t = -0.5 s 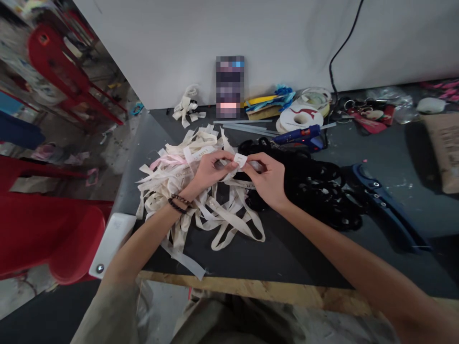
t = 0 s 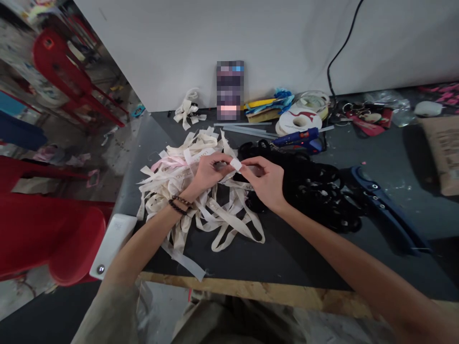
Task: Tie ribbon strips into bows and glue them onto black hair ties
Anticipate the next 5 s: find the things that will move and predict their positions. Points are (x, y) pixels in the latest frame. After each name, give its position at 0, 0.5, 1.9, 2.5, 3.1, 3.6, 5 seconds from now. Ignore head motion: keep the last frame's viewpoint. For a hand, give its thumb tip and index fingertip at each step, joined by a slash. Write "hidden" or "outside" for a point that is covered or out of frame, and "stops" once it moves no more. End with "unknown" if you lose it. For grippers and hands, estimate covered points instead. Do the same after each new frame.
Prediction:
white ribbon bow: (235, 166) (239, 164) (240, 164) (240, 165) (243, 159) (241, 162) (239, 159)
left hand: (239, 166)/(233, 166) (241, 167)/(239, 156) (239, 168)/(242, 154) (236, 166)/(243, 144) (236, 163)/(229, 135) (223, 151)/(217, 126) (228, 155)/(213, 124)
right hand: (235, 164)/(236, 167) (236, 163)/(240, 165) (235, 162)/(238, 157) (244, 154)/(246, 154) (236, 160)/(247, 153) (236, 163)/(244, 150) (241, 157)/(243, 161)

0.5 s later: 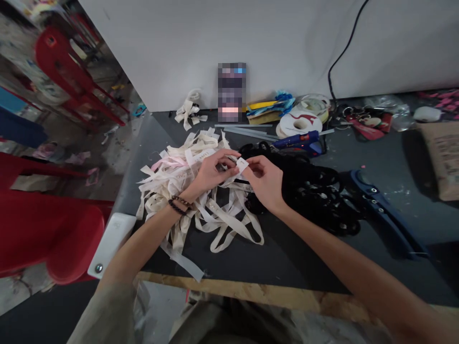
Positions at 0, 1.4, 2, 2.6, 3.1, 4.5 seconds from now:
left hand: (242, 169)/(240, 158) (240, 170)/(243, 156) (237, 168)/(245, 146) (237, 165)/(231, 137) (225, 152)/(219, 127) (229, 157)/(215, 125)
right hand: (237, 165)/(241, 167) (236, 164)/(239, 158) (245, 156)/(247, 156) (237, 162)/(248, 155) (237, 165)/(246, 152) (242, 159)/(244, 163)

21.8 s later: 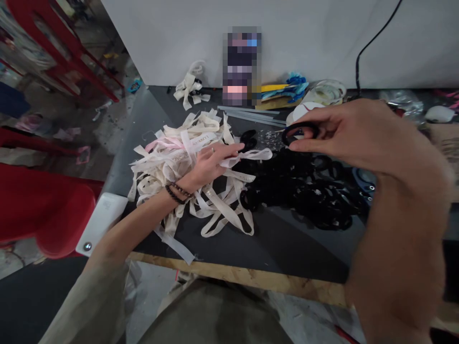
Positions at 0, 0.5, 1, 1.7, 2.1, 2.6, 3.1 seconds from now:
white ribbon bow: (242, 157) (246, 163) (246, 165) (245, 165) (244, 166) (244, 168) (242, 170)
black hair tie: (300, 134) (259, 146) (255, 148) (253, 150) (251, 151) stops
left hand: (233, 156)/(244, 149) (238, 162)/(249, 153) (237, 164)/(236, 161) (238, 164)/(239, 160) (237, 162)/(237, 160) (236, 160)/(237, 160) (233, 157)/(236, 160)
right hand: (282, 145)/(288, 141) (237, 149)/(251, 155) (239, 148)/(249, 158) (237, 149)/(250, 162) (236, 153)/(251, 164) (239, 162)/(244, 164) (240, 167)/(260, 172)

